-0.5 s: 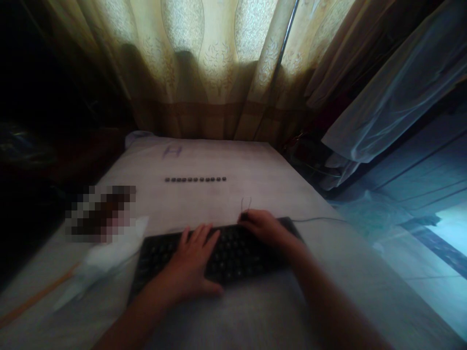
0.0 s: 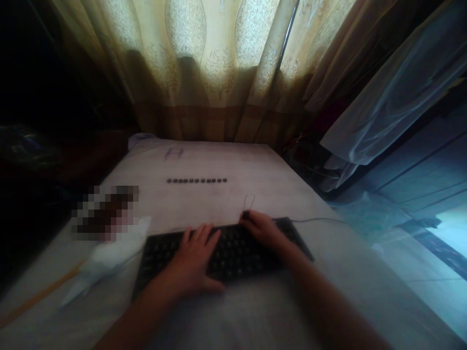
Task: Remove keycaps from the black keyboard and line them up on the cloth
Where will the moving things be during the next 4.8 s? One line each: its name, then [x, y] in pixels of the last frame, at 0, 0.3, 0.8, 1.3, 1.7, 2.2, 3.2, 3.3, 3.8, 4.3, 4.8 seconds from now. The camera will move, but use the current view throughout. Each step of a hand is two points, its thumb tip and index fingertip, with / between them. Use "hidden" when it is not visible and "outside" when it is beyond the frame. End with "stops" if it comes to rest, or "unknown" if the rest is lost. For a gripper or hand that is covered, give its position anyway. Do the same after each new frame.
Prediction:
wire keycap puller with black handle: [246, 216] [249, 216] [258, 210] [232, 238] [235, 243] [231, 245] stops
black keycap: hidden hidden [245, 223] hidden hidden hidden [223, 231] [223, 232] [221, 233] [227, 218] [232, 179]
right hand: [242, 221]/[239, 223] [243, 222]/[241, 222] [247, 215]/[247, 218] [238, 244]/[232, 241] [238, 239]/[239, 240] [238, 228]/[235, 228] [224, 230]/[222, 243] [223, 231]/[220, 243] [225, 238]/[218, 230] [233, 221]/[226, 219] [235, 180]/[233, 180]

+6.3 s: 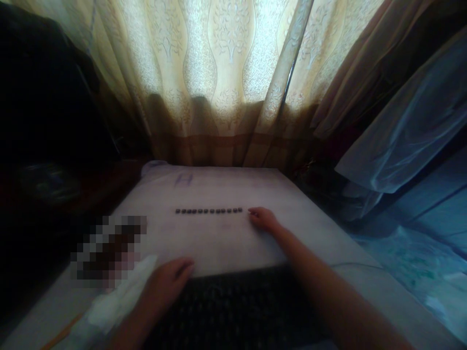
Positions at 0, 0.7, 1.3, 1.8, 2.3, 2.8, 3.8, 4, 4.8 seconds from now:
wire keycap puller with black handle: hidden [247, 298] [244, 302] [278, 276] [279, 256] [264, 262] [283, 249] [279, 250] [256, 274]
black keycap: hidden hidden hidden hidden hidden hidden [273, 268] [270, 272] [239, 307]
left hand: [191, 266]/[194, 265] [193, 267]/[195, 265] [192, 267]/[194, 263] [192, 267]/[193, 262] [193, 266]/[193, 262] [192, 267]/[193, 263] [193, 269]/[193, 263] [194, 268]/[193, 262] [242, 309]/[241, 295]
right hand: [252, 216]/[248, 211] [256, 301]/[248, 294] [256, 319]/[247, 310] [270, 284]/[269, 281] [272, 263]/[271, 264] [264, 267]/[261, 270] [273, 256]/[270, 260] [271, 257]/[268, 261] [243, 283]/[241, 289]

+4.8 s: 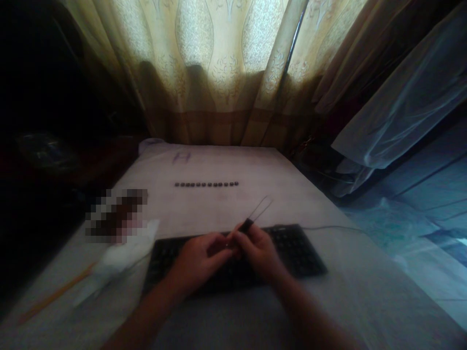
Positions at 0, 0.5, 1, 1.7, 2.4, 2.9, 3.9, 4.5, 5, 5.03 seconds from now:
wire keycap puller with black handle: [246, 226] [239, 256] [239, 256] [239, 256] [239, 256] [239, 256] [239, 256] [237, 261] [238, 256] [239, 256]
black keycap: [229, 243] [218, 237] [213, 236] [222, 222] [242, 183] stops
left hand: [233, 252]/[233, 245] [218, 241]/[218, 238] [213, 241]/[210, 236] [214, 236]/[214, 229] [184, 224]/[186, 221] [184, 224]/[187, 222] stops
right hand: [234, 232]/[233, 238] [245, 237]/[236, 233] [241, 246]/[229, 244] [228, 224]/[222, 222] [244, 183]/[241, 183] [243, 184]/[241, 181] [245, 241]/[229, 234] [240, 260]/[232, 257] [246, 257]/[238, 258] [246, 258]/[238, 258]

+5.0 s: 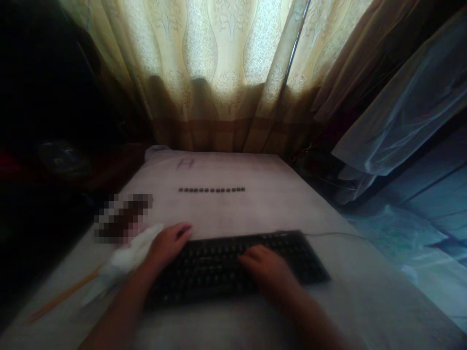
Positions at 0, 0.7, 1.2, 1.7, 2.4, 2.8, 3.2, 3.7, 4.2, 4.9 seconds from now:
wire keycap puller with black handle: [240, 260] [284, 224] [294, 225] [311, 229] [319, 231] [325, 233] [324, 232] [332, 235] [329, 236] [275, 214]
brush with orange wooden handle: [81, 284] [81, 284] [81, 284] [81, 284] [91, 276] [90, 275] [138, 225] [141, 244] [132, 246] [133, 246]
crumpled white tissue: [125, 262] [125, 262] [125, 262] [135, 260] [99, 288] stops
left hand: [190, 230]/[191, 227] [184, 236]/[188, 232] [143, 259]/[152, 253] [133, 272]/[139, 273] [74, 288]/[70, 297] [80, 288]/[70, 296] [142, 230]/[137, 230] [129, 273]/[134, 264] [126, 264]/[132, 249] [221, 295]/[224, 242]
right hand: [247, 262]/[240, 263] [272, 236]/[270, 236] [278, 233]/[278, 234] [293, 234]/[292, 233] [301, 240]/[300, 236] [305, 238]/[304, 236] [305, 236]/[303, 234] [309, 233]/[310, 232] [309, 233]/[310, 233] [268, 223]/[268, 226]

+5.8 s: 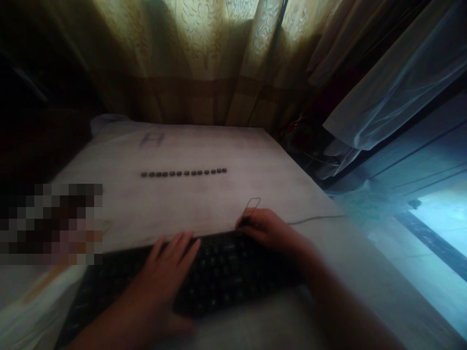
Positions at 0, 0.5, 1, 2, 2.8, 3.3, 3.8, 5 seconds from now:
wire keycap puller with black handle: [245, 221] [239, 225] [237, 223] [253, 210] [221, 226] [210, 261] hidden hidden
black keycap: hidden hidden hidden [243, 229] [200, 253] [175, 247] [183, 254] [230, 170]
left hand: [183, 329]/[199, 244] [185, 320]/[199, 243] [183, 321]/[199, 244] [189, 312]/[200, 240] [196, 268]/[199, 261] [176, 247]/[177, 240] [184, 254]/[187, 247] unknown
right hand: [240, 229]/[235, 231] [238, 232]/[234, 234] [236, 230]/[239, 233] [243, 221]/[240, 229] [207, 238]/[207, 249] [208, 265]/[218, 276] [193, 259]/[184, 252] [231, 170]/[229, 169]

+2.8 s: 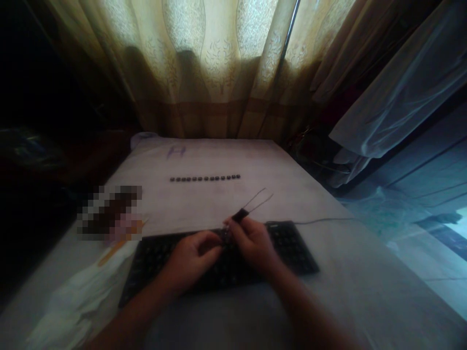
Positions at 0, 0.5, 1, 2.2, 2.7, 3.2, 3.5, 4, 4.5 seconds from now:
wire keycap puller with black handle: [240, 216] [229, 248] hidden hidden hidden hidden hidden [236, 244] [246, 228]
black keycap: [225, 234] [206, 229] [212, 233] [243, 176] stops
left hand: [221, 247]/[222, 244] [206, 229]/[204, 227] [212, 235]/[212, 232] unknown
right hand: [229, 223]/[228, 234] [229, 250]/[236, 261] [219, 238]/[212, 234] [245, 176]/[242, 176] [244, 176]/[242, 177] [246, 177]/[243, 173] [248, 182]/[245, 182] [239, 263]/[238, 256] [253, 249]/[248, 249]

